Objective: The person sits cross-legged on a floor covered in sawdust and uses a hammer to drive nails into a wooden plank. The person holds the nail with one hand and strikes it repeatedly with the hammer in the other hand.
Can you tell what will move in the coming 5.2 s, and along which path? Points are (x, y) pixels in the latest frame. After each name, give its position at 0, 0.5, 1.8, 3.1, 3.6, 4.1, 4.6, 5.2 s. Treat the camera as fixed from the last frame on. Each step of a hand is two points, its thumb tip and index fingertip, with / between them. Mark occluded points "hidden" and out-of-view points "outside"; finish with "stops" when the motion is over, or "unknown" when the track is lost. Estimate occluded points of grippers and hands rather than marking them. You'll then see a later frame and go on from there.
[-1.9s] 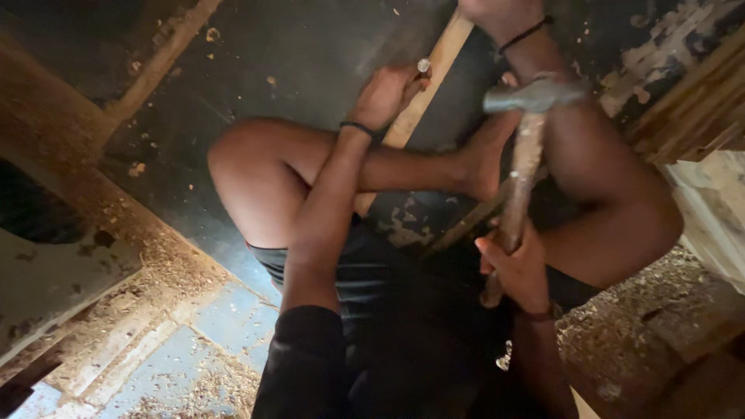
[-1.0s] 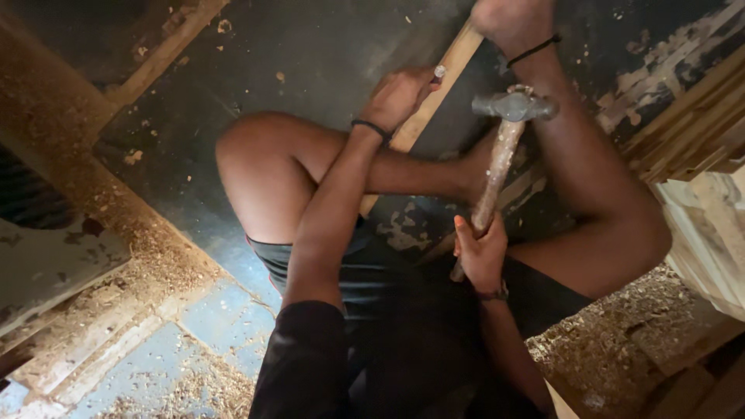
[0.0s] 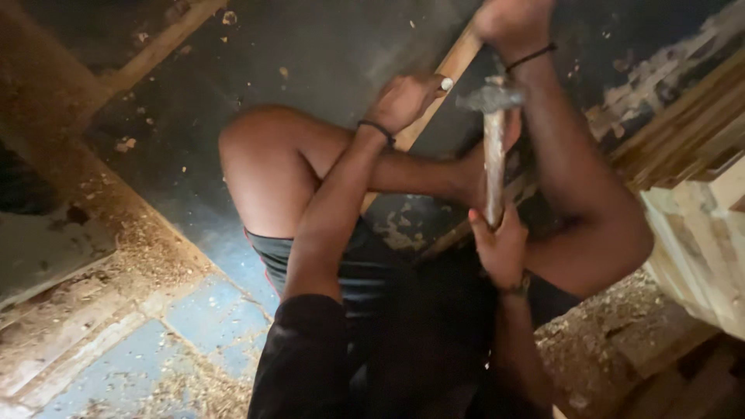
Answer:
hammer with wooden handle: (494, 157) (631, 207) (663, 262) (676, 260) (489, 155) (630, 208) (625, 179) (640, 215)
left hand: (440, 95)/(443, 84) (444, 93)/(442, 87) (446, 100)/(445, 95) (442, 100)/(441, 96) (441, 102)/(446, 100) (441, 99)/(438, 94) (446, 100)/(445, 92) (432, 96)/(435, 87)
right hand: (473, 216)/(490, 219) (537, 224)/(560, 210) (568, 231)/(592, 226) (569, 238)/(605, 223) (477, 206)/(497, 205) (527, 219)/(538, 218) (534, 196)/(547, 195) (542, 205)/(562, 198)

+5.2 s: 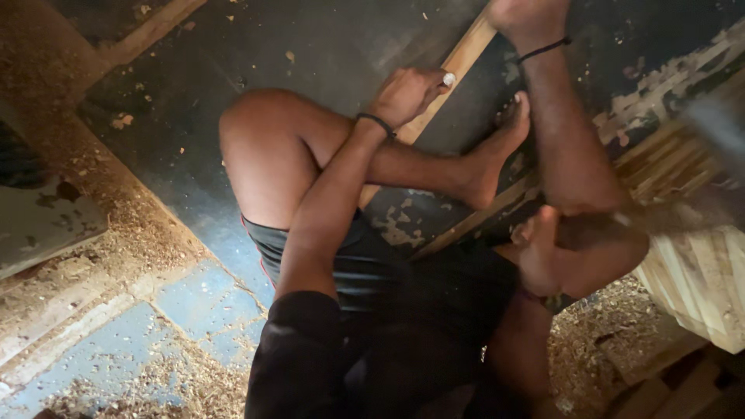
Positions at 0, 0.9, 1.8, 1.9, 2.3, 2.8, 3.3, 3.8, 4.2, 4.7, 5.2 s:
hammer with wooden handle: (646, 219) (514, 154) (527, 145) (489, 144) (515, 165) (672, 245) (475, 153) (653, 259) (630, 195) (489, 181) (697, 296)
large metal nail: (446, 80) (446, 76) (453, 79) (448, 77) (433, 72) (439, 80) (441, 84) (439, 84) (443, 82) (441, 85) (450, 85)
left hand: (443, 87)/(446, 79) (443, 81)/(448, 73) (450, 85)/(450, 78) (444, 83)/(442, 73) (430, 80)/(432, 75) (437, 84)/(441, 77) (432, 91)/(438, 82) (436, 89)/(440, 85) stops
right hand: (549, 203)/(568, 199) (478, 202)/(494, 201) (494, 185)/(512, 190) (482, 198)/(507, 191) (481, 211)/(495, 213) (589, 217)/(618, 217) (464, 203)/(483, 201) (534, 227)/(540, 228) (532, 183)/(537, 187) (461, 222)/(474, 219) (674, 292)/(672, 245)

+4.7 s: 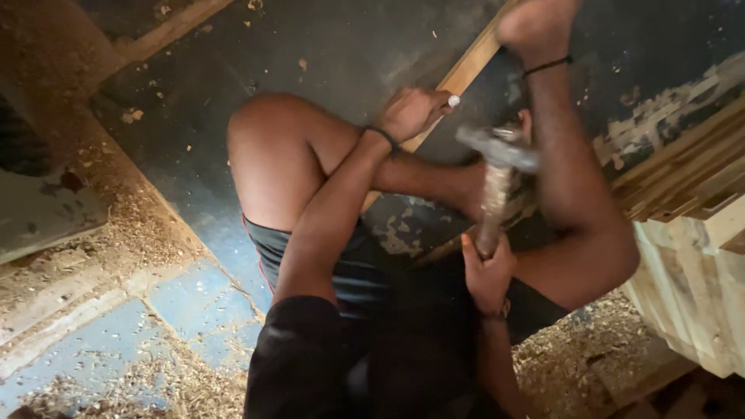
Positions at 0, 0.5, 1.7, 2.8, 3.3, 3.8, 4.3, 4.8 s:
hammer with wooden handle: (495, 198) (703, 319) (693, 319) (656, 297) (480, 155) (559, 197) (661, 265) (489, 172)
right hand: (467, 237)/(479, 235) (681, 314)/(678, 268) (611, 279)/(656, 271) (556, 259)/(591, 250) (475, 208)/(494, 205) (499, 236)/(509, 236) (574, 229)/(605, 222) (466, 221)/(484, 220)

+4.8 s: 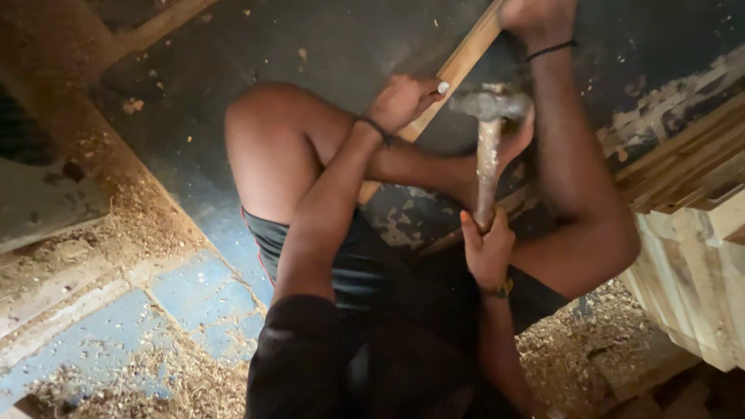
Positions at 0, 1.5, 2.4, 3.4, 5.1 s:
hammer with wooden handle: (488, 161) (647, 235) (494, 178) (492, 152) (661, 280)
right hand: (464, 210)/(482, 209) (551, 230)/(560, 228) (466, 222)/(482, 222) (471, 202)/(491, 196) (565, 254)/(594, 240)

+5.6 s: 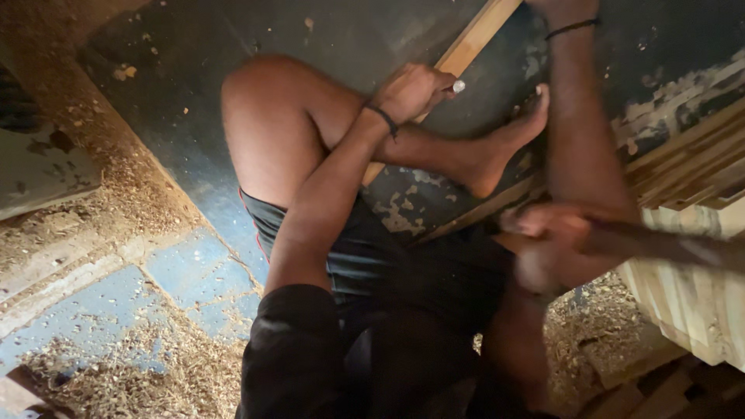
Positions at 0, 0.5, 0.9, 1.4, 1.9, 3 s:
hammer with wooden handle: (652, 244) (556, 179) (692, 278) (488, 134) (583, 166) (479, 166)
large metal nail: (456, 87) (449, 82) (448, 86) (447, 82) (442, 76) (435, 56)
left hand: (447, 92)/(449, 90) (448, 89)/(450, 79) (446, 94)/(442, 87) (444, 89)/(442, 82) (442, 81)/(445, 71) (438, 67)/(436, 53)
right hand: (563, 227)/(559, 201) (495, 221)/(506, 221) (631, 263)/(650, 239) (475, 186)/(496, 188) (508, 215)/(520, 209) (472, 186)/(464, 186)

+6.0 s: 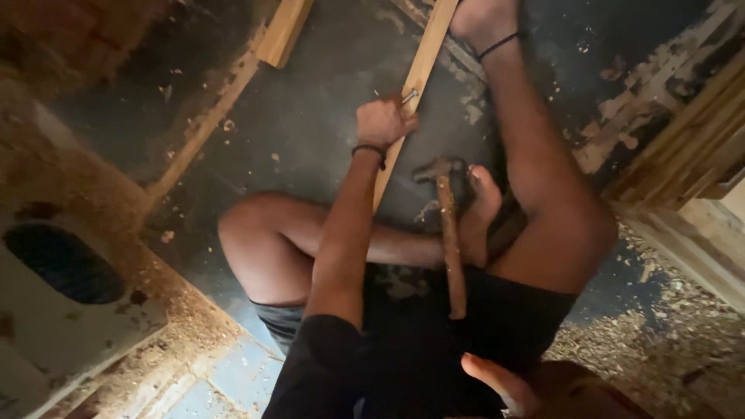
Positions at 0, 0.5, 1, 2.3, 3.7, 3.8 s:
hammer with wooden handle: (449, 227) (449, 227) (445, 233) (586, 315) (525, 251) (527, 249)
large metal nail: (409, 98) (413, 104) (386, 110) (340, 252) (388, 113) (385, 115)
left hand: (416, 117)/(395, 111) (422, 122)/(402, 113) (387, 121)/(384, 116) (359, 255)/(357, 243) (389, 123)/(390, 114) (392, 124)/(393, 116)

